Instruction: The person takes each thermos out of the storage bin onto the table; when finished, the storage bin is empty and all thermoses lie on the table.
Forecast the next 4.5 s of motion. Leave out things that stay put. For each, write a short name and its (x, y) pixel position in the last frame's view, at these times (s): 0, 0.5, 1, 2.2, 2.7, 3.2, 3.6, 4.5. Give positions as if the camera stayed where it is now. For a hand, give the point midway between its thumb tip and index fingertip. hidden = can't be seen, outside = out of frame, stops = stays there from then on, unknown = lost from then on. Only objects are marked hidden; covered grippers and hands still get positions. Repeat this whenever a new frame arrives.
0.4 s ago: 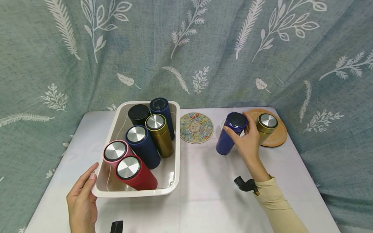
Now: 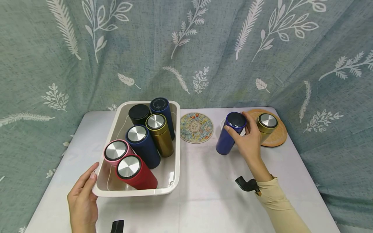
right hand: (227, 119) (228, 118) (230, 116) (192, 134) (179, 141) (169, 145) (159, 150) (132, 164)

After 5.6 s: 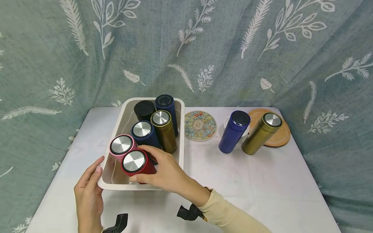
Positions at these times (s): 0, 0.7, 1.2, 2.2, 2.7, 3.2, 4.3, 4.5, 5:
red thermos with silver lid: (140, 166) (139, 165) (139, 168) (140, 169) (142, 169) (143, 169) (151, 162) (153, 159) (160, 151)
right hand: (128, 163) (126, 164) (127, 168) (127, 170) (128, 170) (130, 170) (137, 158) (140, 155) (148, 146)

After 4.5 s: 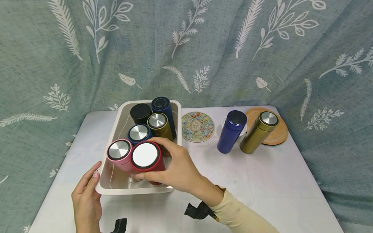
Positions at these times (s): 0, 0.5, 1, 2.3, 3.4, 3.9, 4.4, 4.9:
red thermos with silver lid: (149, 162) (156, 154) (160, 145) (200, 134) (205, 139) (203, 138) stops
right hand: (136, 158) (144, 149) (149, 140) (191, 125) (195, 127) stops

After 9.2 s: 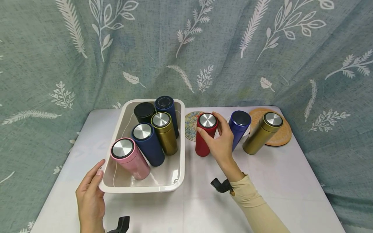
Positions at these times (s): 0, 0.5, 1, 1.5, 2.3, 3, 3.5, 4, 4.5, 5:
right hand: (198, 120) (198, 119) (199, 115) (193, 114) (171, 111) (162, 114) (156, 109) (155, 112) (152, 117) (151, 120)

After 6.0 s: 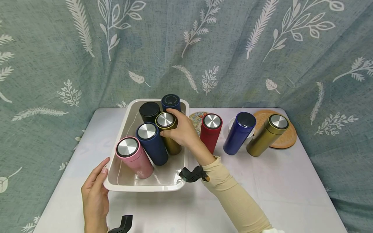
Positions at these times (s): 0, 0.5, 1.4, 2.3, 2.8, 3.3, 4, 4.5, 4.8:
gold thermos with silver lid: (169, 133) (169, 133) (170, 134) (171, 133) (171, 129) (176, 126) (202, 125) (226, 137) (245, 142)
right hand: (157, 120) (157, 121) (158, 122) (158, 117) (159, 113) (167, 107) (199, 108) (227, 121) (246, 127)

